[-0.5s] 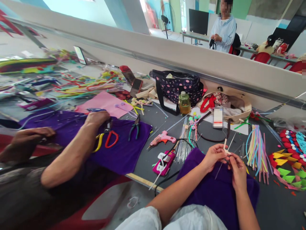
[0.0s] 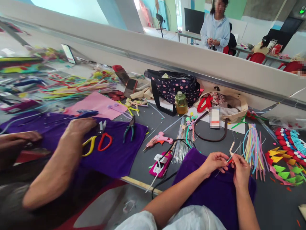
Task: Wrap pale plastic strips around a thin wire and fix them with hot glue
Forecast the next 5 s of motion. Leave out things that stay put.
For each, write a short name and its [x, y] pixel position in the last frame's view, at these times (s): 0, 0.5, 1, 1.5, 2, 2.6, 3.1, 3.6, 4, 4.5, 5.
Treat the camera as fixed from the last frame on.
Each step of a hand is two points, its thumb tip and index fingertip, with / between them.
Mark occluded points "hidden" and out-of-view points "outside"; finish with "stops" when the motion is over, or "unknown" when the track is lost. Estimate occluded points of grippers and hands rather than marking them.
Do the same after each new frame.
thin wire frame with pale wrapping: [230, 158] [237, 154] [230, 155] [227, 157] [223, 160] [216, 157] [214, 156] [219, 153] [226, 143] [221, 140] [220, 139]
light blue strip: hidden hidden hidden hidden hidden hidden hidden hidden [264, 150] [273, 155] [245, 145]
left hand: [229, 164]/[229, 159] [226, 173]/[226, 171] [230, 163]/[229, 155] [229, 163]/[228, 156] [224, 162]/[224, 158] [218, 159]/[217, 156] [216, 157]/[215, 155] [219, 154]/[219, 151] [227, 144]/[226, 141] [222, 140]/[221, 138] [221, 139]/[220, 137]
right hand: [234, 155]/[233, 156] [242, 149]/[240, 152] [232, 153]/[231, 154] [229, 157]/[227, 158] [227, 164]/[224, 160] [218, 170]/[217, 169] [231, 167]/[231, 164] [260, 155]/[259, 156] [265, 151]/[264, 153] [263, 150]/[264, 146] [246, 144]/[243, 144]

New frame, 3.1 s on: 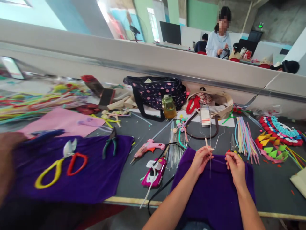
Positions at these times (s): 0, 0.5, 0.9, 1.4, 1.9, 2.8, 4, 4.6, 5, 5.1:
thin wire frame with pale wrapping: [210, 149] [214, 145] [219, 134] [214, 133] stops
light blue strip: hidden hidden [254, 135] [261, 136] [237, 133] [259, 133] [237, 135] [237, 133] hidden hidden
left hand: [212, 149]/[211, 148] [215, 146]/[213, 144] [220, 135]/[219, 133] [215, 133]/[214, 132] stops
right hand: [228, 156]/[227, 155] [251, 141]/[250, 142] [254, 136]/[254, 138] [252, 133]/[252, 130] [236, 131]/[235, 133] [253, 136]/[253, 140] [239, 139]/[240, 142] [240, 140]/[241, 143] [245, 140]/[245, 142] [245, 140]/[246, 142]

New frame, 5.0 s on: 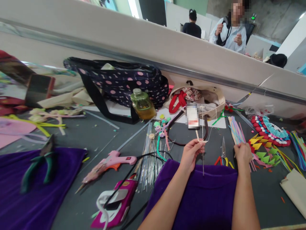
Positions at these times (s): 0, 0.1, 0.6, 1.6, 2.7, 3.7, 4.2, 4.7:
long pale pink strip: hidden hidden hidden [251, 144] [248, 133] [239, 136] [238, 130] [237, 124]
scissors with red and yellow handles: [224, 157] [224, 157] [224, 157] [224, 157] [224, 157] [224, 157] [222, 154] [229, 137]
right hand: [238, 145]/[238, 147] [238, 145]/[238, 147] [235, 146]/[236, 148] [253, 145]/[252, 142] [233, 144]/[242, 134] [225, 145]/[232, 139] [224, 148]/[226, 141] [232, 128]/[232, 125]

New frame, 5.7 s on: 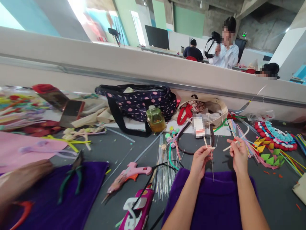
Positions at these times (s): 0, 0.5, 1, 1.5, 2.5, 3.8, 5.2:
long pale pink strip: [238, 141] [233, 147] [236, 147] [233, 147] [232, 145] [231, 143] [214, 123]
right hand: [234, 142]/[235, 137] [225, 148]/[229, 145] [224, 149]/[228, 145] [222, 149]/[224, 149] [220, 151]/[220, 151] [219, 151]/[219, 152] [216, 154]/[214, 154]

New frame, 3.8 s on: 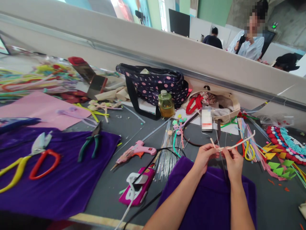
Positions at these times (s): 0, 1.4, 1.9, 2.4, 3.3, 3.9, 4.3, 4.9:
long pale pink strip: [239, 144] [224, 119] [237, 139] [241, 135] [238, 128] [248, 132] [241, 136] [249, 139]
right hand: [224, 149]/[223, 150] [220, 151]/[217, 151] [222, 149]/[222, 151] [221, 149]/[221, 151] [218, 152]/[219, 150] [220, 151]/[219, 152] stops

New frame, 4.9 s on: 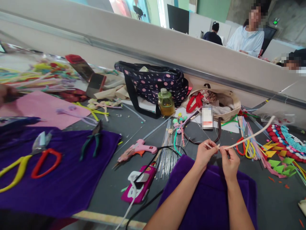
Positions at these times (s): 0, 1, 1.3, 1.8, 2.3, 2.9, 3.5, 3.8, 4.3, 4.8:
long pale pink strip: [250, 137] [238, 187] [258, 180] [233, 188] [215, 187] [209, 186] [212, 182] stops
left hand: [219, 149]/[216, 148] [215, 144]/[211, 145] [216, 144]/[212, 145] [215, 144]/[210, 145] [216, 144]/[212, 145] [220, 147]/[216, 146] [222, 149]/[216, 147] [220, 149]/[215, 148] [215, 151]/[211, 149] [221, 152]/[218, 146]
right hand: [223, 149]/[220, 150] [218, 154]/[215, 150] [219, 153]/[217, 150] [220, 152]/[218, 148] [217, 148]/[217, 147] [221, 149]/[221, 150] [223, 150]/[222, 152] [220, 154]/[219, 154] [214, 158]/[211, 155] [222, 150]/[222, 153]

